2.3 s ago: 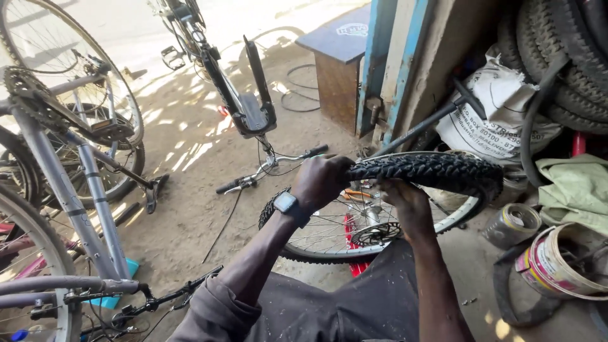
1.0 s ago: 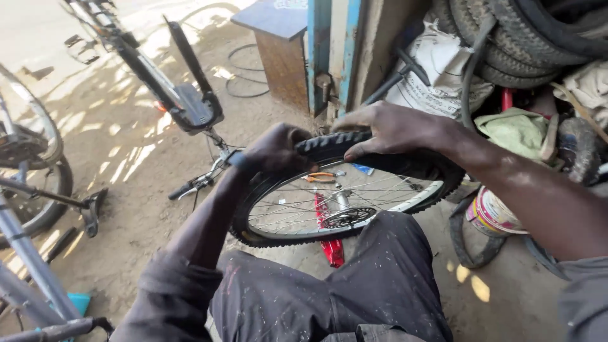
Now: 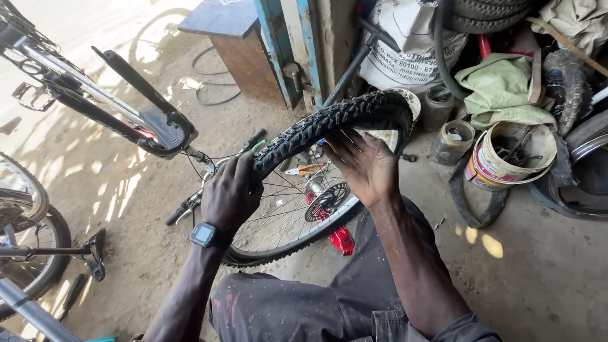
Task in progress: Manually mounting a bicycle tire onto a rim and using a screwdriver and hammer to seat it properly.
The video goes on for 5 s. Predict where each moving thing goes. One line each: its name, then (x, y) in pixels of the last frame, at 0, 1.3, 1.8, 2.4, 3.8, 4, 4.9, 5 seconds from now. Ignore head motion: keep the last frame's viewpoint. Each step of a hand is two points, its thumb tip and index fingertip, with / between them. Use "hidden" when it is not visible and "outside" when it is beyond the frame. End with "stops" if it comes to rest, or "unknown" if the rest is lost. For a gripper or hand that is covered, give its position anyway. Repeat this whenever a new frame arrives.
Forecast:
bicycle wheel with black knobby tire: (309, 182) (327, 184) (328, 184) (344, 190) (365, 171) (383, 160) (407, 162) (410, 159)
left hand: (255, 183)/(252, 155) (279, 204)/(269, 183) (288, 210)/(277, 189) (297, 205)/(288, 190) (295, 203)/(288, 206) (315, 198)/(305, 198) (325, 209)/(310, 191) (325, 216)/(312, 194)
right hand: (364, 135)/(350, 126) (360, 143)/(349, 136) (356, 152)/(345, 140) (322, 178)/(318, 151) (336, 173)/(338, 139) (320, 207)/(320, 171) (345, 184)/(353, 149) (346, 183)/(352, 145)

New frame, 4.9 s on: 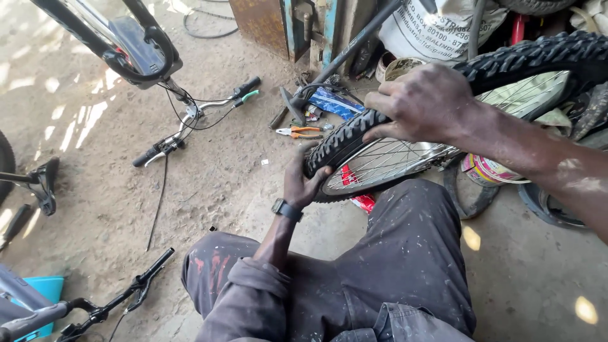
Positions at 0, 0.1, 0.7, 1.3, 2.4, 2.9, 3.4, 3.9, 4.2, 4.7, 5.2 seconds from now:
bicycle wheel with black knobby tire: (447, 128) (449, 125) (450, 121) (445, 115) (425, 130) (389, 144) (334, 144) (326, 155) (319, 156) (299, 162) (355, 159)
left hand: (334, 169)/(318, 147) (330, 177)/(318, 150) (322, 179)/(316, 162) (322, 175)/(313, 167) (373, 120)/(344, 115) (327, 119)/(303, 109) (335, 91)/(304, 71) (328, 109)/(304, 72) (341, 108)/(324, 85) (280, 108)/(255, 87) (305, 129)/(303, 89)
right hand: (368, 142)/(386, 101) (369, 141)/(385, 96) (376, 134)/(404, 93) (384, 114)/(399, 92) (410, 99)/(408, 71) (439, 84)/(448, 41) (392, 100)/(400, 69) (379, 108)/(379, 86) (437, 97)/(439, 61) (387, 124)/(401, 96) (377, 103)/(389, 54)

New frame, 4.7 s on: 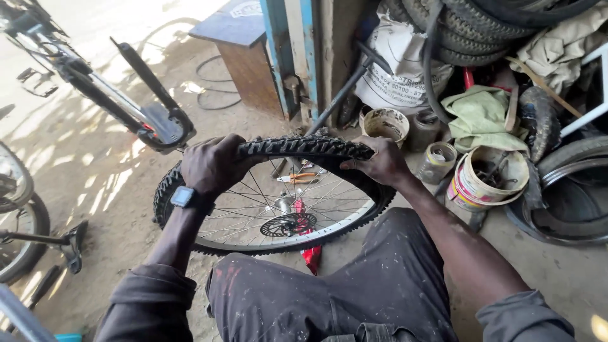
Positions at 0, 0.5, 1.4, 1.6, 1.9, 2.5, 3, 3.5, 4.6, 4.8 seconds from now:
bicycle wheel with black knobby tire: (277, 198) (316, 191) (311, 181) (316, 188) (323, 188) (325, 189) (343, 197) (341, 197) (334, 195) (327, 190)
left hand: (259, 160)/(240, 147) (279, 173)/(274, 145) (286, 162)/(279, 150) (288, 170)/(281, 153) (294, 185)/(288, 164) (296, 185)/(292, 161) (283, 198)/(275, 185) (282, 197)/(273, 177) (304, 198)/(288, 187) (299, 189)/(281, 189)
right hand: (343, 164)/(351, 143) (326, 150)/(325, 118) (339, 158)/(333, 146) (351, 160)/(344, 149) (375, 151)/(358, 143) (384, 162)/(374, 152) (370, 170)/(359, 164) (392, 163)/(381, 164) (347, 180)/(360, 134) (338, 175)/(343, 136)

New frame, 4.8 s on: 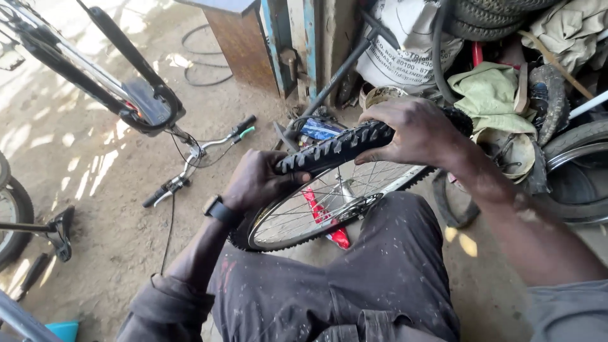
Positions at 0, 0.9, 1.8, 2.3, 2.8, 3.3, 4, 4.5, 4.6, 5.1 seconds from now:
bicycle wheel with black knobby tire: (344, 182) (347, 179) (328, 177) (311, 172) (314, 172) (317, 187) (300, 209) (285, 221) (283, 220) (273, 216)
left hand: (314, 182)/(293, 181) (338, 150)/(317, 153) (295, 152)/(276, 155) (256, 149)/(236, 151) (293, 126)/(289, 86) (261, 156)/(252, 125) (275, 185)/(256, 159) (266, 195)/(257, 174) (270, 199)/(261, 173) (269, 189)/(256, 156)
right hand: (357, 166)/(362, 122) (361, 146)/(348, 125) (387, 133)/(376, 135) (352, 109)/(344, 113) (342, 112)/(337, 111) (333, 137)/(311, 160) (278, 188)/(263, 140) (285, 191)/(265, 159) (288, 189)/(266, 161) (280, 182)/(263, 140)

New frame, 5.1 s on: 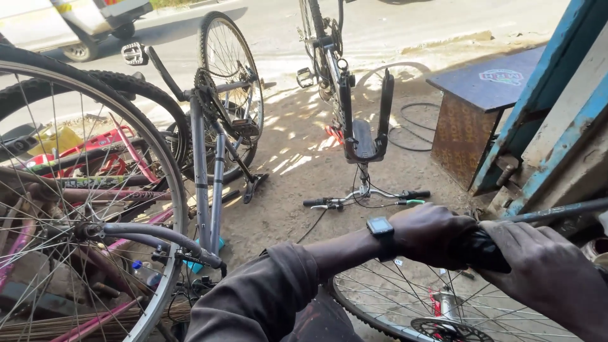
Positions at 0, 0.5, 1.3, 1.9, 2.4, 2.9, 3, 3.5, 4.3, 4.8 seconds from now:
bicycle wheel with black knobby tire: (451, 290) (485, 295) (502, 289) (492, 287) (486, 291) (461, 271) (465, 270) (475, 280) (470, 290) (503, 306)
left hand: (469, 266)/(469, 231) (484, 273)/(476, 244) (521, 266)/(486, 243) (510, 261)/(480, 233) (482, 249)/(472, 224) (477, 234)/(465, 197) (484, 234)/(467, 199) (498, 246)/(471, 212) (456, 260)/(460, 222) (443, 248)/(440, 222)
right hand: (475, 266)/(485, 223) (491, 279)/(496, 244) (529, 273)/(538, 229) (516, 267)/(539, 231) (496, 253)/(513, 234) (603, 253)/(586, 253) (563, 276)/(548, 272) (557, 295)/(553, 270) (594, 298)/(570, 288) (607, 321)/(581, 293)

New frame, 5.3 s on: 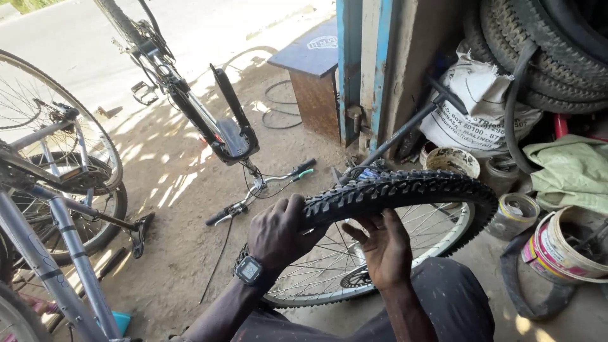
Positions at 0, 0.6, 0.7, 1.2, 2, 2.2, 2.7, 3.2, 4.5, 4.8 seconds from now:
bicycle wheel with black knobby tire: (363, 239) (372, 246) (373, 244) (373, 244) (374, 237) (377, 233) (388, 242) (377, 228) (304, 222) (306, 240)
left hand: (327, 223)/(301, 208) (350, 230)/(329, 199) (349, 230)/(331, 197) (354, 222)/(331, 192) (372, 201)/(343, 190) (367, 199)/(341, 184) (399, 209)/(369, 196) (361, 195)/(339, 180) (272, 302)/(271, 311) (277, 307)/(278, 314)
right hand: (387, 213)/(376, 213) (356, 240)/(365, 193) (359, 222)/(360, 181) (360, 221)/(368, 186) (396, 208)/(386, 157) (400, 197)/(409, 160) (415, 216)/(418, 187) (455, 193)/(460, 153) (277, 240)/(295, 233) (279, 254)/(289, 251)

